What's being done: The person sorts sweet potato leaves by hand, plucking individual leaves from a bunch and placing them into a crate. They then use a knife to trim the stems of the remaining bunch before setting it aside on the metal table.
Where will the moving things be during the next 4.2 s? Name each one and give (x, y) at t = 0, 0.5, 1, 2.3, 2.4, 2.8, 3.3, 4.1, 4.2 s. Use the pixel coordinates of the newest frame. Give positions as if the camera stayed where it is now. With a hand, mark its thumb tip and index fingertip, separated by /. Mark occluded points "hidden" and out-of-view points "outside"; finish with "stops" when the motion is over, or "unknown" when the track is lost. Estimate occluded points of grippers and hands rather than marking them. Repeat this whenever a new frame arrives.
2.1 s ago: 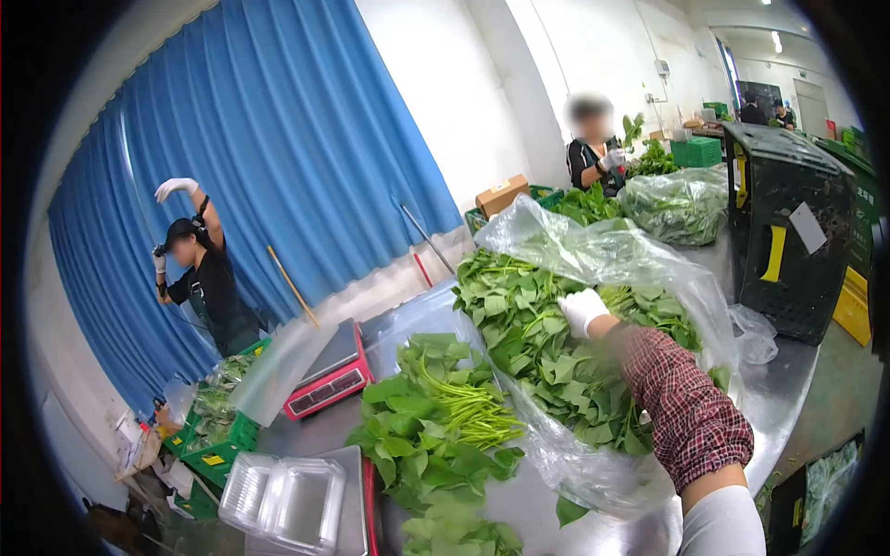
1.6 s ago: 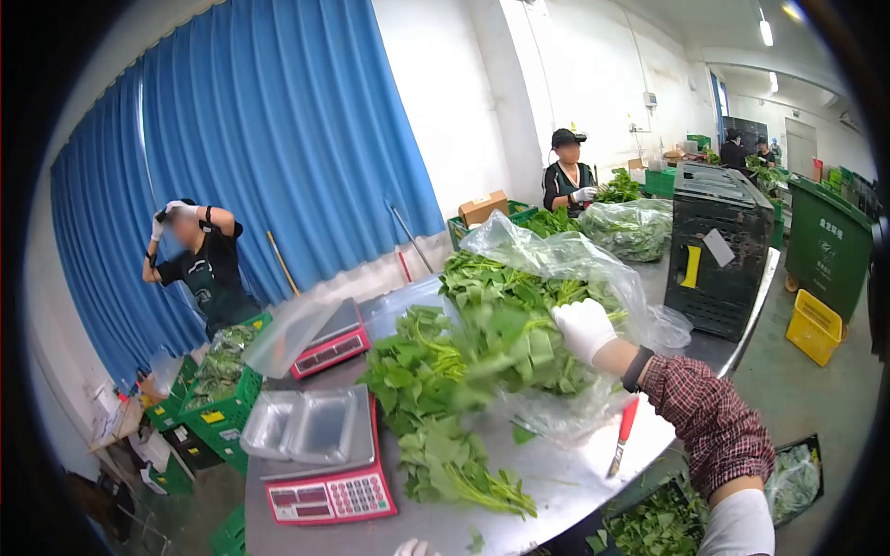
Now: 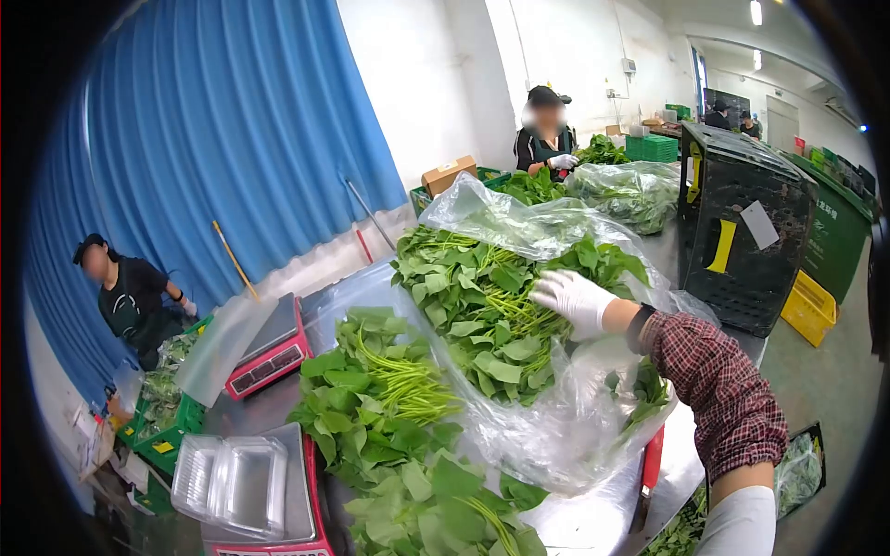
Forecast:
handful of sweet potato greens: (591, 271) (624, 247) (664, 216) outside stops

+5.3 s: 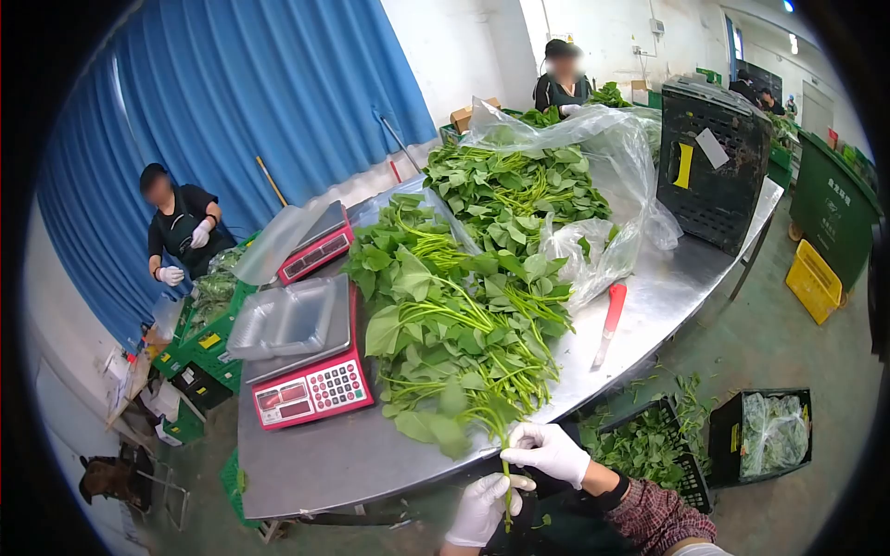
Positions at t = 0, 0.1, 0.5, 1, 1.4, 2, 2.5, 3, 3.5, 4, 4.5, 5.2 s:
sorted bunch of sweet potato stems: (487, 424) (500, 423) (425, 448) (418, 443) (416, 430) (410, 431) (431, 436) (430, 440) (407, 443) (444, 445) (392, 452) (419, 462)
plucked sweet potato leaf: hidden hidden hidden hidden hidden hidden (513, 394) (525, 409) (613, 482) hidden hidden hidden
left hand: (502, 482)/(525, 483) (510, 478)/(528, 481) (501, 481)/(509, 471) (479, 458)/(495, 446) (476, 446)/(482, 435) (461, 458)/(472, 451) (481, 470)/(493, 465) (490, 467)/(490, 463) (441, 450)/(454, 455) (496, 456)/(508, 436) (444, 456)/(457, 437) (495, 467)/(501, 457)
right hand: (504, 456)/(508, 454) (510, 457)/(517, 456) (538, 362)/(543, 349) (562, 340)/(555, 344) (493, 454)/(488, 454) (602, 423)/(580, 413) (480, 447)/(502, 455) (498, 458)/(495, 452) (543, 488)/(541, 485) (519, 514)/(523, 461) (554, 305)/(552, 284) (519, 469)/(512, 447)

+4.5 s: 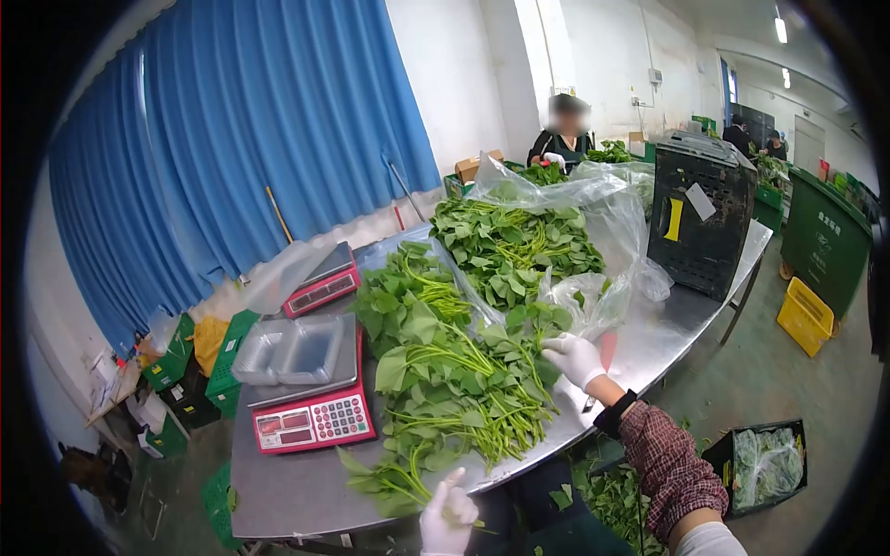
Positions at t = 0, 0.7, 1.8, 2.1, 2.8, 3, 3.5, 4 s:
sorted bunch of sweet potato stems: (396, 480) (422, 489) (416, 482) (412, 488) (401, 489) (407, 486) (411, 493) (399, 495)
plucked sweet potato leaf: hidden hidden hidden hidden hidden hidden (484, 475) (550, 468)
left hand: (446, 484)/(459, 468) (494, 495)/(500, 487) (473, 486)/(474, 484) (480, 498)/(477, 491) (462, 488)/(464, 477) (484, 487)/(483, 475) (503, 503)/(502, 499) (461, 496)/(458, 492)
right hand: (550, 351)/(549, 332) (517, 497)/(511, 477) (623, 480)/(606, 478) (506, 524)/(497, 509) (558, 393)/(560, 388) (536, 451)/(538, 440) (486, 505)/(490, 487) (537, 495)/(533, 488)

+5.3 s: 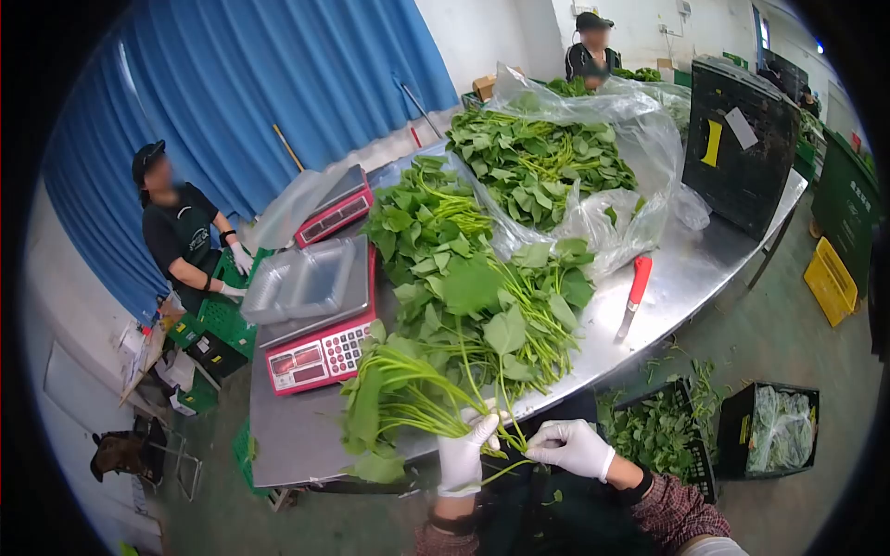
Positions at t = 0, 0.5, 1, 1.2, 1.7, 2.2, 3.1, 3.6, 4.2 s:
sorted bunch of sweet potato stems: (410, 400) (403, 433) (408, 422) (414, 419) (409, 415) (405, 416) (374, 443) (388, 440) (379, 431)
left hand: (494, 415)/(488, 402) (495, 430)/(489, 419) (498, 438)/(494, 426) (509, 453)/(508, 438) (495, 435)/(493, 426) (472, 440)/(477, 432) (446, 435)/(451, 423) (483, 431)/(471, 420) (444, 424)/(446, 416)
right hand: (530, 453)/(528, 445) (535, 444)/(534, 431) (628, 457)/(629, 442) (520, 461)/(514, 466) (658, 423)/(630, 424) (525, 466)/(522, 454) (513, 346)/(515, 349) (490, 428)/(495, 420) (519, 416)/(522, 412)

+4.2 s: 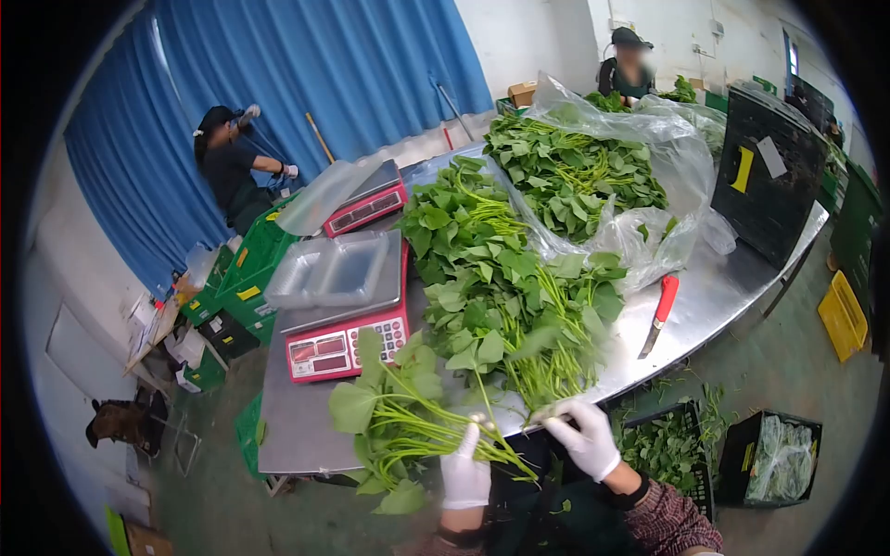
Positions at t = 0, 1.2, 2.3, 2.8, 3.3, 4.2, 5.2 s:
sorted bunch of sweet potato stems: (403, 428) (468, 397) (328, 437) (402, 437) (399, 438) (402, 434) (418, 434)
left hand: (471, 426)/(473, 418) (543, 408)/(546, 394) (411, 446)/(417, 429) (497, 441)/(497, 431) (480, 438)/(481, 430) (481, 442)/(485, 435) (505, 456)/(508, 446)
right hand: (547, 422)/(550, 419) (600, 448)/(586, 465) (526, 369)/(531, 370) (516, 427)/(526, 420) (554, 457)/(544, 446) (617, 436)/(625, 439) (510, 493)/(531, 476)

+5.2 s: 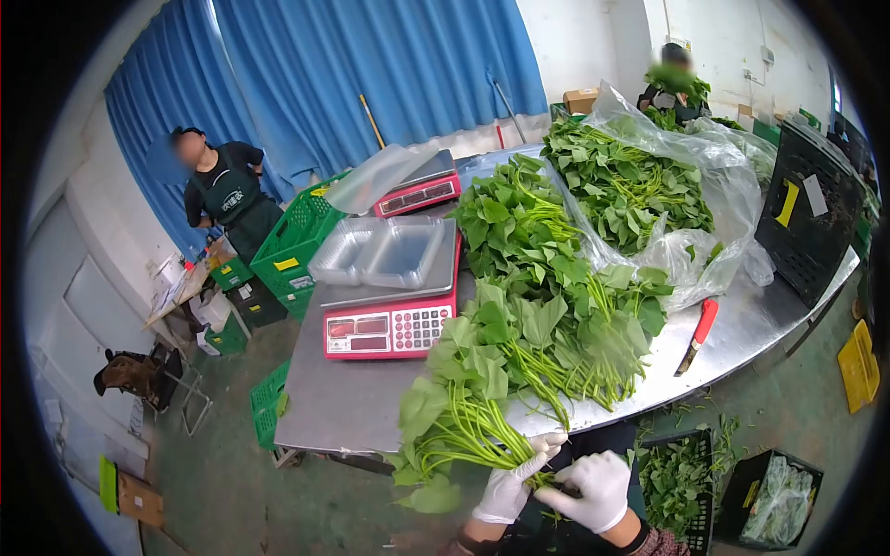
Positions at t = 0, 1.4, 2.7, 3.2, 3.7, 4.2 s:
sorted bunch of sweet potato stems: (459, 424) (488, 418) hidden hidden (572, 381) (513, 408)
left hand: (542, 455)/(546, 446) (550, 461)/(554, 464) unknown
right hand: (541, 493)/(564, 478) (547, 442)/(547, 426) unknown

